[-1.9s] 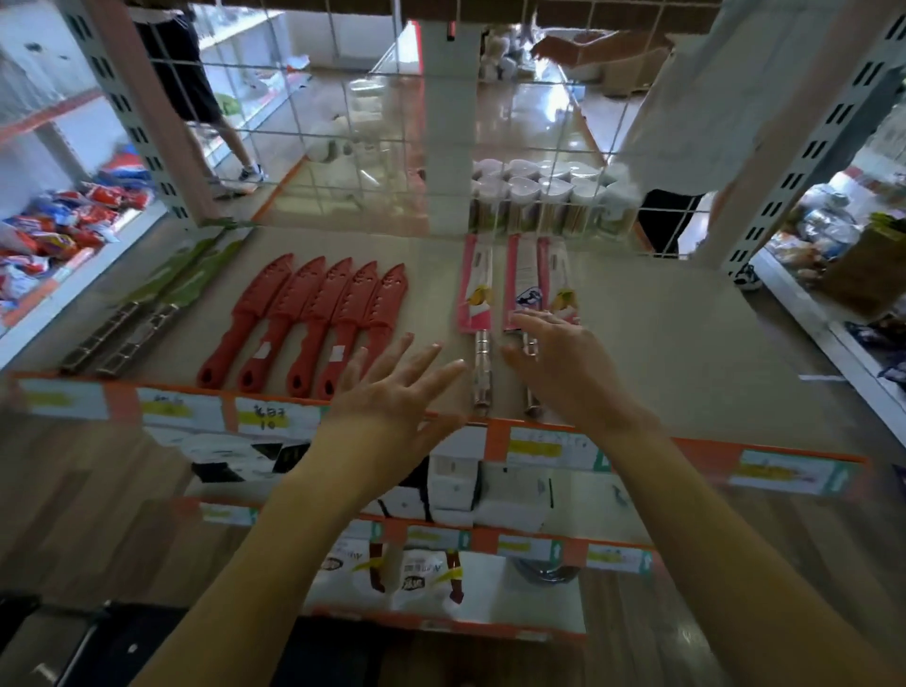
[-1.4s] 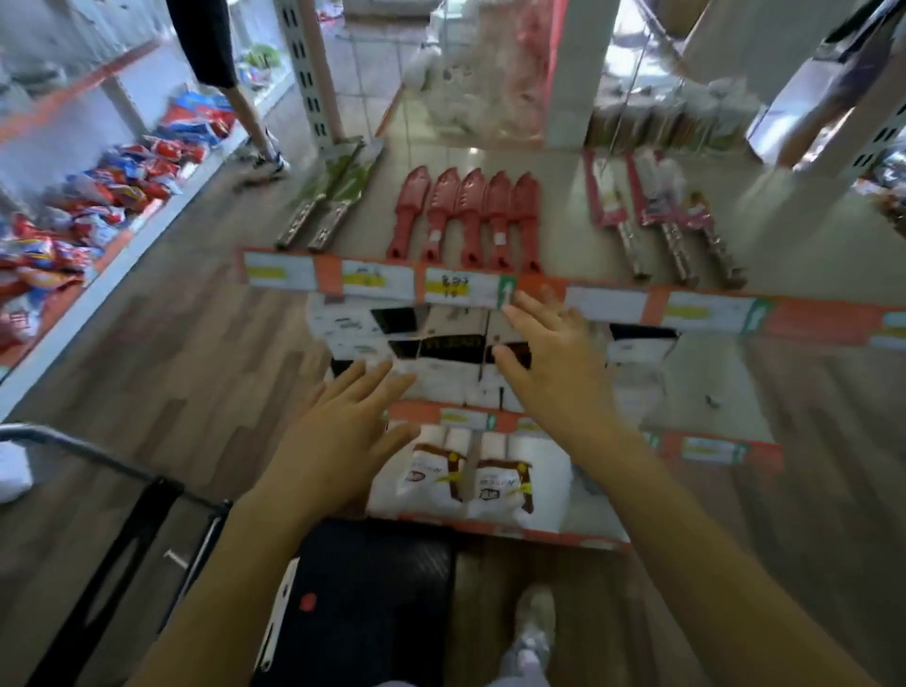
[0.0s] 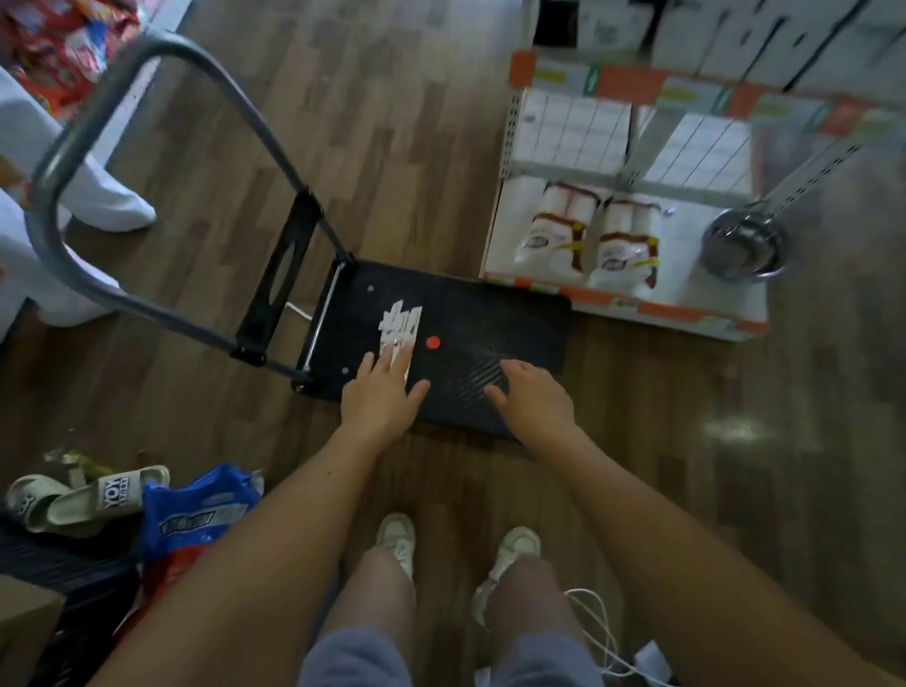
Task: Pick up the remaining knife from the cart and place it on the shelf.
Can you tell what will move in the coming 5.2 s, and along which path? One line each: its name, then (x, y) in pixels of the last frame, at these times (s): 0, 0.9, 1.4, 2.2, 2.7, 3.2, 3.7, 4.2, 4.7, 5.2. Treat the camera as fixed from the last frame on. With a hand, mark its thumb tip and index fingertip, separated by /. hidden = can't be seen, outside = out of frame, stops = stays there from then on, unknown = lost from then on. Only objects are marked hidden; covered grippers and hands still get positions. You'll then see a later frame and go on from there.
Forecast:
white sheathed knife: (401, 337) (401, 337) (401, 337) (403, 337) (421, 309) (455, 234) (604, 84) (881, 10) outside outside
white sheathed knife: (411, 340) (411, 340) (411, 340) (418, 346) (455, 328) (504, 251) (777, 112) outside outside outside
left hand: (426, 376)/(407, 334) (400, 374)/(388, 356) (394, 376)/(387, 370) (403, 370)/(396, 369) (425, 349)/(419, 348) (456, 294)/(454, 292) (628, 187)/(629, 184) outside outside outside
right hand: (487, 379)/(502, 353) (411, 376)/(424, 376) (400, 373)/(414, 367) (416, 380)/(425, 378) (447, 358)/(447, 359) (489, 298)/(488, 298) (738, 225)/(725, 223) outside outside outside

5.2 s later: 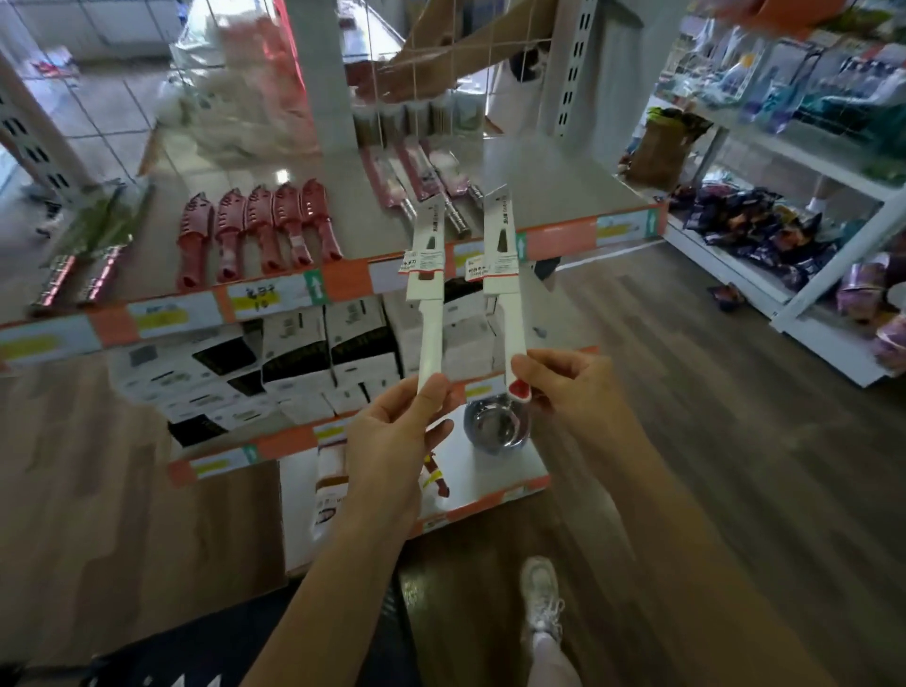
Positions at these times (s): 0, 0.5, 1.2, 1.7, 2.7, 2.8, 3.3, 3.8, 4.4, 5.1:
white sheathed knife: (429, 297) (489, 197) (495, 178) (517, 177) (519, 189) (521, 189) (516, 195) (514, 199) (514, 199) hidden
white sheathed knife: (505, 290) (543, 176) (528, 178) (534, 166) (546, 184) (544, 186) (538, 192) (535, 196) (535, 196) hidden
left hand: (439, 377)/(444, 374) (524, 233)/(520, 239) (533, 198)/(522, 210) (556, 194)/(552, 201) (553, 194)/(546, 181) (552, 196)/(549, 183) (555, 204)/(550, 193) (552, 238)/(533, 232) (481, 436)/(472, 402) outside/(382, 675)
right hand: (513, 357)/(507, 355) (553, 206)/(549, 214) (531, 208)/(542, 209) (535, 173)/(536, 203) (555, 190)/(555, 203) (553, 192)/(553, 204) (548, 197)/(559, 212) (564, 211)/(559, 199) (524, 412)/(515, 392) outside/(465, 672)

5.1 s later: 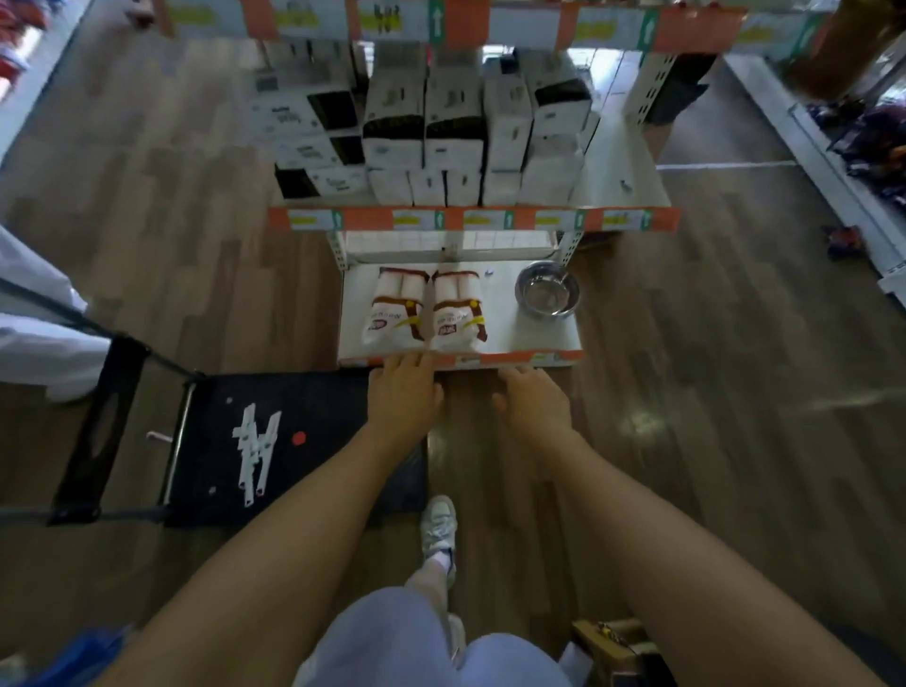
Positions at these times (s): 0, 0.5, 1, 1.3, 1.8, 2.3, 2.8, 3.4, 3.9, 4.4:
white sheathed knife: (268, 452) (268, 452) (268, 452) (268, 452) (268, 452) (268, 452) (282, 441) (287, 439) (263, 394) (260, 322)
white sheathed knife: (246, 445) (246, 445) (246, 445) (246, 445) (246, 445) (246, 445) (245, 441) (254, 428) (216, 393) (195, 318)
left hand: (438, 380)/(433, 355) (334, 471)/(321, 418) (178, 472)/(171, 432) (214, 472)/(203, 448) (255, 457)/(237, 444) (260, 453)/(243, 440) (250, 457)/(242, 447) (254, 445)/(251, 440) (214, 417)/(211, 410) (188, 351)/(191, 344)
right hand: (492, 390)/(495, 374) (393, 472)/(397, 430) (241, 462)/(254, 433) (246, 467)/(257, 451) (265, 462)/(280, 457) (261, 460)/(281, 440) (280, 459)/(290, 445) (287, 454)/(295, 449) (258, 417)/(273, 408) (244, 349)/(271, 349)

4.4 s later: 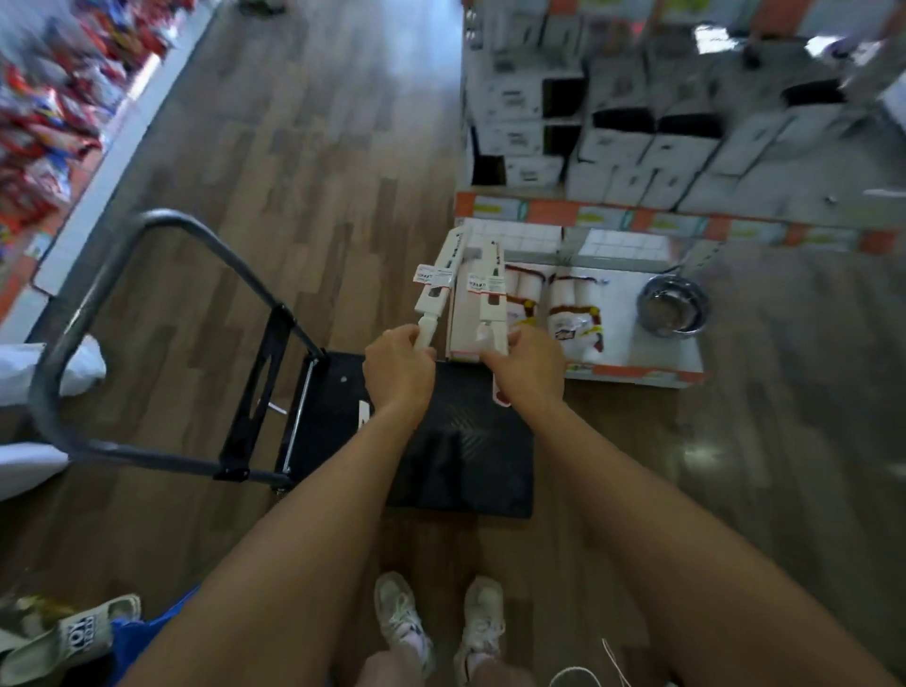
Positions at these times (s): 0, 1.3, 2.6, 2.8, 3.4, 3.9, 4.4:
white sheathed knife: (494, 319) outside outside outside outside stops
white sheathed knife: (432, 309) outside outside outside outside outside outside
left hand: (431, 341)/(426, 334) outside outside outside outside outside outside
right hand: (480, 345)/(497, 347) outside outside outside outside outside outside

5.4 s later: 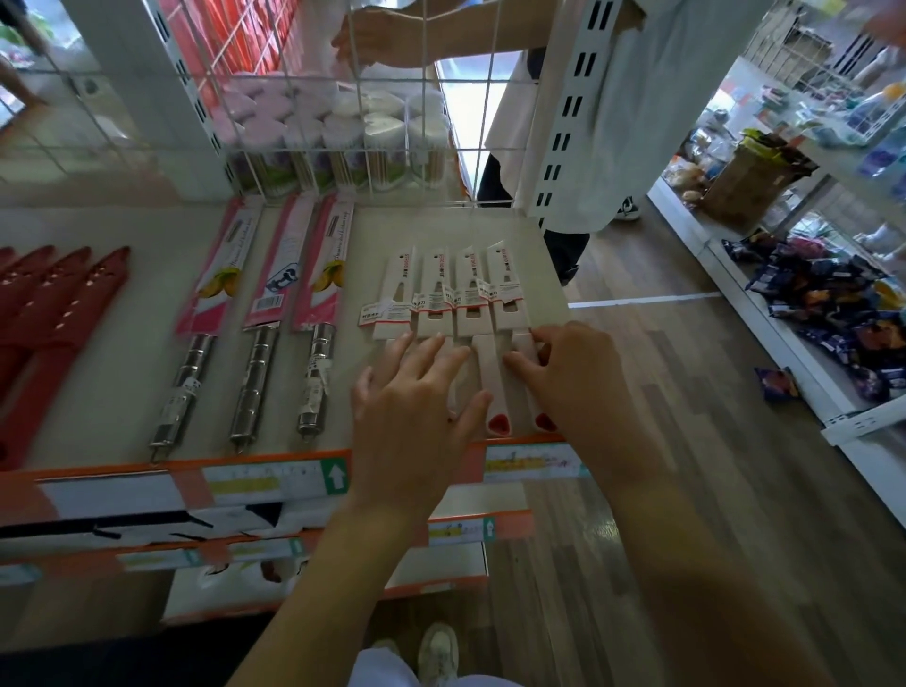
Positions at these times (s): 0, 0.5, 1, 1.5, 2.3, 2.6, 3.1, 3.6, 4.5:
left hand: (486, 391)/(463, 346) (457, 425)/(425, 347) outside/(218, 629) outside outside outside outside outside outside
right hand: (504, 340)/(522, 337) (503, 376)/(530, 343) outside/(352, 632) outside outside outside outside outside outside

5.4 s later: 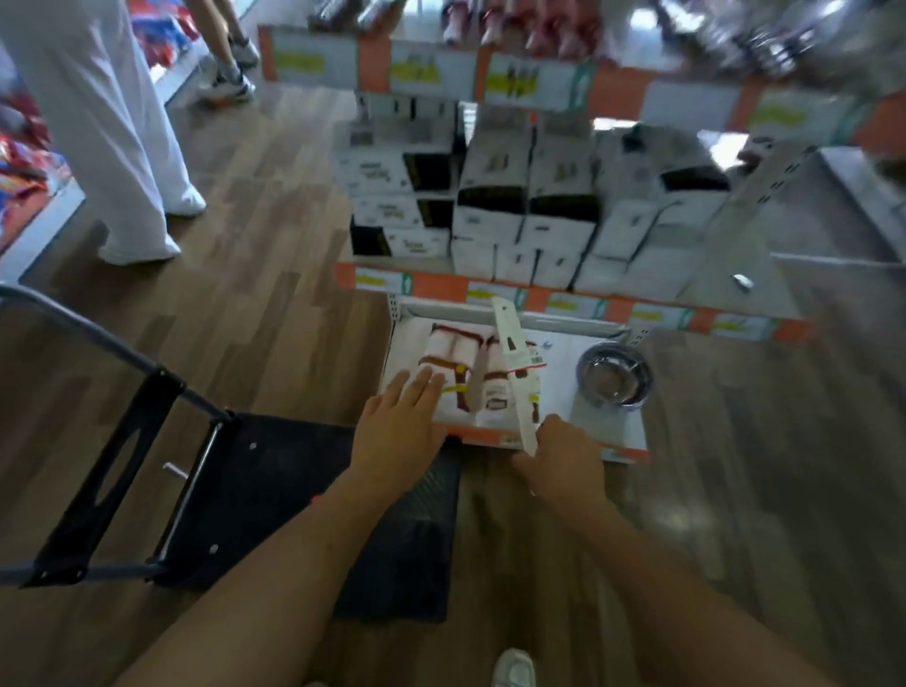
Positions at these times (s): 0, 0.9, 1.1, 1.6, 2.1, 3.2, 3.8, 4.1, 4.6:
white sheathed knife: (520, 390) outside outside outside outside outside outside outside outside
left hand: (446, 417)/(438, 366) outside/(864, 191) outside/(874, 155) outside outside outside outside outside outside
right hand: (514, 446)/(533, 434) outside outside outside outside outside outside outside outside

